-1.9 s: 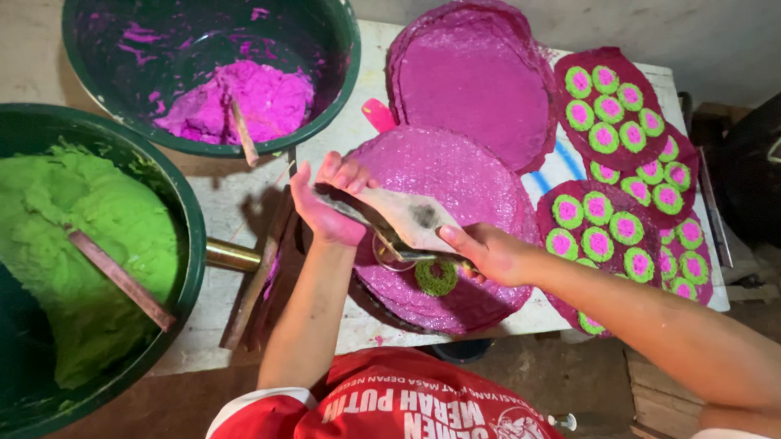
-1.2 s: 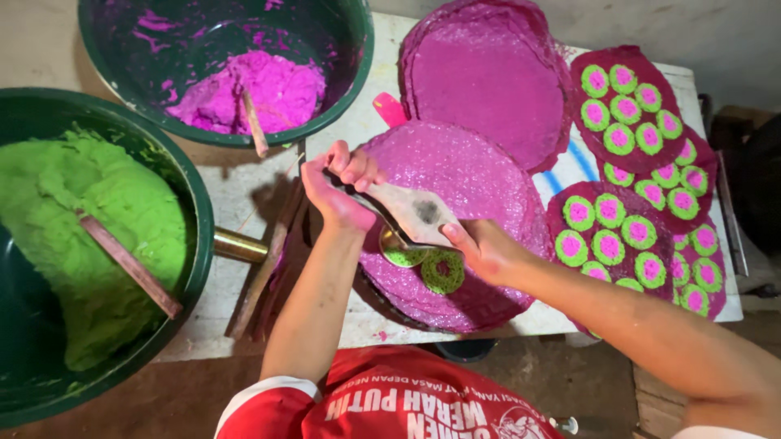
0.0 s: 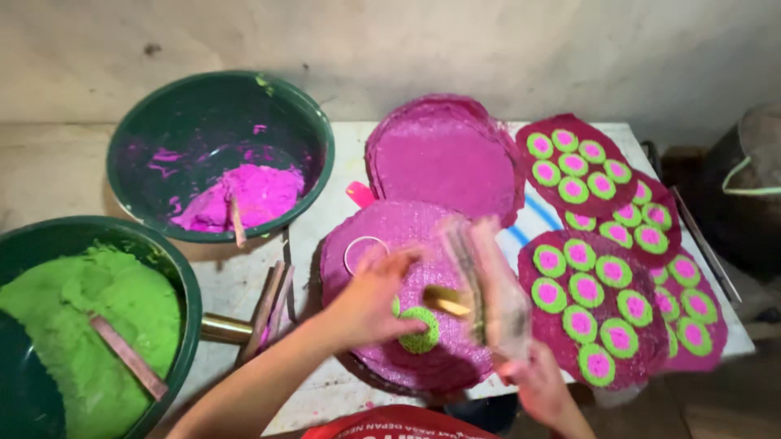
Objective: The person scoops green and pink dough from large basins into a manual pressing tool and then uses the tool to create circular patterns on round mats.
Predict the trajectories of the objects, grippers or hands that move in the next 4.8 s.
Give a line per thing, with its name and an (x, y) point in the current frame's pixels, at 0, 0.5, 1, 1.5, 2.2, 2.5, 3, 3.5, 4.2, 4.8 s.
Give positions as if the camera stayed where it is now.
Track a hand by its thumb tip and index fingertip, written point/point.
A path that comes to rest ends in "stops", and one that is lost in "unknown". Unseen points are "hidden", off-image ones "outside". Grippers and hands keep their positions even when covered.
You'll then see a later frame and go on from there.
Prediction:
wooden dough press with brass barrel and green dough: (486, 296) (392, 420) outside outside outside outside outside outside outside outside
wooden spatula with green dough: (127, 356) (127, 356) (127, 356) (127, 356) (147, 326) (149, 364) outside outside outside outside
left hand: (414, 327)/(415, 262) (378, 416)/(388, 398) outside outside outside outside outside outside outside outside
right hand: (519, 363)/(501, 352) (454, 432)/(439, 400) unknown

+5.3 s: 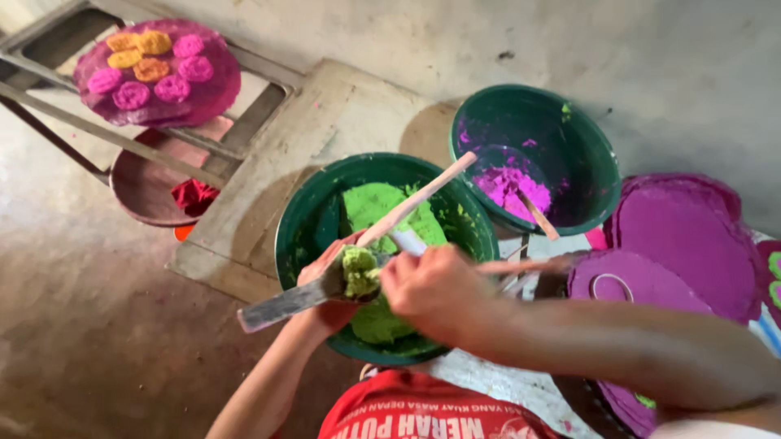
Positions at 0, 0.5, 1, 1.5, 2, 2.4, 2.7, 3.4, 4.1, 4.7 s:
wooden dough press with brass barrel and green dough: (348, 266) (342, 236) (351, 223) (339, 236) (323, 236) (327, 250) (336, 236) (531, 321) (705, 426) outside
wooden spatula with green dough: (476, 268) (417, 270) (417, 286) (466, 249) (454, 248) (446, 227) (434, 245) (441, 292) stops
left hand: (370, 285)/(364, 243) (345, 238)/(330, 209) (361, 238)/(345, 208) (345, 272)/(347, 247) (317, 287)/(338, 242) (315, 299)/(335, 265) (338, 283)/(347, 246) (492, 369)/(513, 332) outside (575, 329)/(546, 283)
right hand: (414, 288)/(415, 276) (413, 284)/(390, 247) (416, 290)/(404, 262) (475, 261)/(461, 229) (452, 257)/(441, 229) (452, 239)/(436, 213) (434, 253)/(422, 229) (656, 312)/(602, 241) outside outside

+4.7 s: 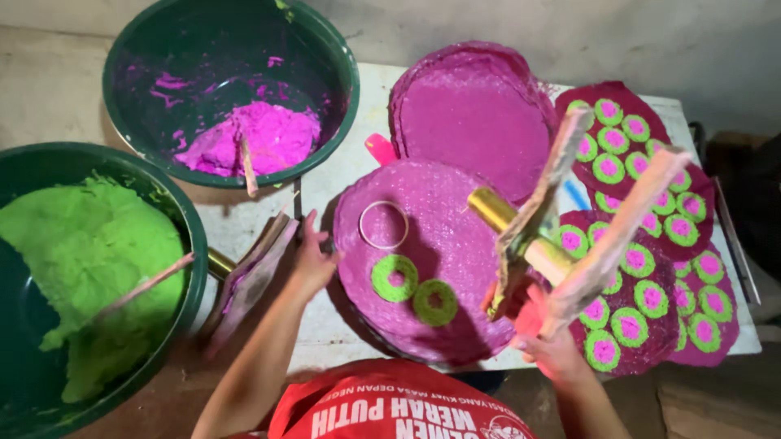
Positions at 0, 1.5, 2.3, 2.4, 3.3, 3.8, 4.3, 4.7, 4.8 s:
wooden dough press with brass barrel and green dough: (555, 250) (395, 224) (377, 220) (373, 223) (542, 222) (486, 222) (406, 182) (412, 180) (411, 178)
thin white ring mold: (383, 226) (383, 226) (383, 226) (383, 226) (383, 236) (386, 202) stops
left hand: (346, 251)/(314, 211) (286, 169)/(311, 166) (291, 157)/(307, 165) (286, 162)/(302, 170) (382, 267)/(379, 199) (396, 193)/(397, 146) (315, 124)/(335, 133) (338, 134)/(349, 141) (336, 128)/(346, 137)
right hand: (515, 340)/(510, 274) (452, 238)/(447, 280) (415, 240)/(416, 261) (413, 244)/(414, 271) (593, 273)/(514, 269) (527, 256)/(489, 277) (444, 194)/(459, 235) (444, 188)/(463, 216) (440, 187)/(456, 209)

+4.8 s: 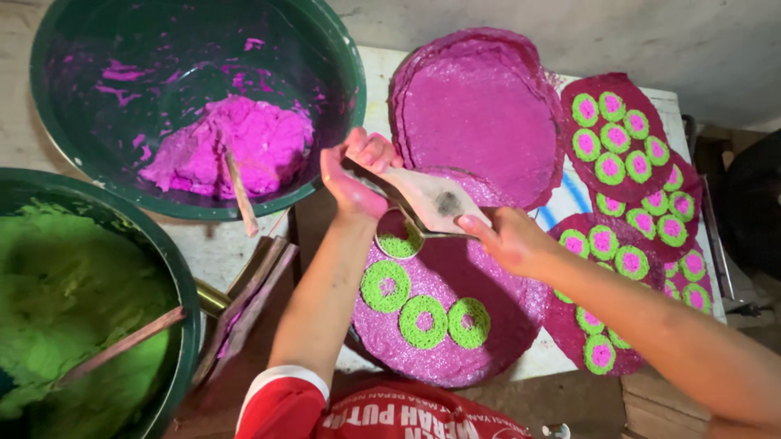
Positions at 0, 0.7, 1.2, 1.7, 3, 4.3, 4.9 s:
wooden dough press with brass barrel and green dough: (427, 204) (437, 187) (518, 203) (617, 311) (568, 314) hidden outside
round glossy pink mat: (448, 276) (448, 276) (448, 276) (440, 269) (424, 235) stops
left hand: (340, 145)/(353, 156) (345, 139)/(381, 138) (404, 258)/(377, 189) (413, 180)/(395, 148) (363, 325)/(344, 288) (437, 399)/(454, 336) outside
right hand: (461, 216)/(471, 233) (477, 210)/(478, 223) (539, 258)/(508, 269) (622, 389)/(570, 339) (588, 383)/(529, 346) outside outside

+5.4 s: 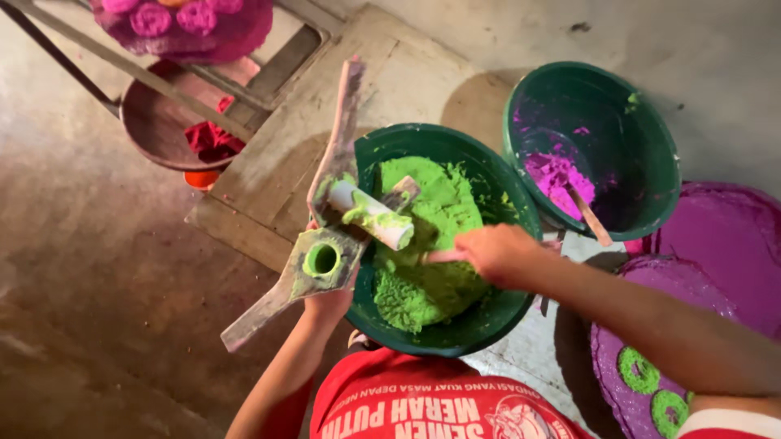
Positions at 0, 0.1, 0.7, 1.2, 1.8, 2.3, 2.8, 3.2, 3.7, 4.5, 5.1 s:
wooden dough press with brass barrel and green dough: (338, 232) (337, 236) (344, 246) (362, 233) (378, 246) (383, 233) (347, 179) (370, 170) (384, 218) (338, 202) (372, 181)
wooden spatula with green dough: (470, 254) (481, 230) (481, 280) (518, 297) (532, 264) (509, 252) (439, 254) (450, 238) (510, 232) (551, 266) (448, 238)
left hand: (359, 253)/(332, 222) (366, 252)/(339, 221) (372, 255)/(345, 220) (377, 243)/(357, 193) (398, 264)/(391, 216) (397, 241)/(395, 192) (370, 185)/(336, 134) (383, 180)/(353, 128) (402, 249)/(400, 192) (370, 220)/(357, 161) (388, 200)/(366, 154)
right hand: (465, 257)/(461, 250) (460, 239)/(455, 231) (449, 291)/(430, 273) (510, 304)/(484, 291) (467, 278)/(461, 264) (438, 255)/(435, 236) (439, 266)/(421, 213) (447, 247)/(438, 205) (439, 249)/(445, 243) (487, 270)/(473, 247) (443, 250)/(432, 213)

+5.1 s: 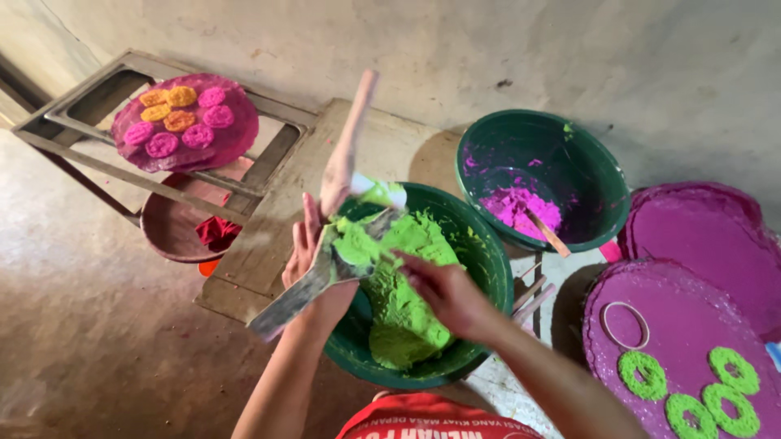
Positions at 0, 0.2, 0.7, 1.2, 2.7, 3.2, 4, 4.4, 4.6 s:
wooden dough press with brass barrel and green dough: (336, 238) (324, 234) (460, 295) outside (745, 387) (721, 357) (698, 348) (676, 355) (718, 386)
wooden spatula with green dough: (415, 273) (409, 298) (411, 321) (413, 342) stops
left hand: (354, 251)/(325, 217) (333, 240)/(307, 215) (438, 353)/(460, 316) outside (671, 307)/(719, 293) (629, 280)/(646, 275) (614, 264)/(633, 272) (591, 267)/(615, 277) (626, 292)/(646, 299)
right hand: (410, 285)/(394, 254) (409, 311)/(393, 284) (554, 283)/(539, 203) outside outside outside (757, 384)/(735, 413) (728, 395)/(719, 438) outside

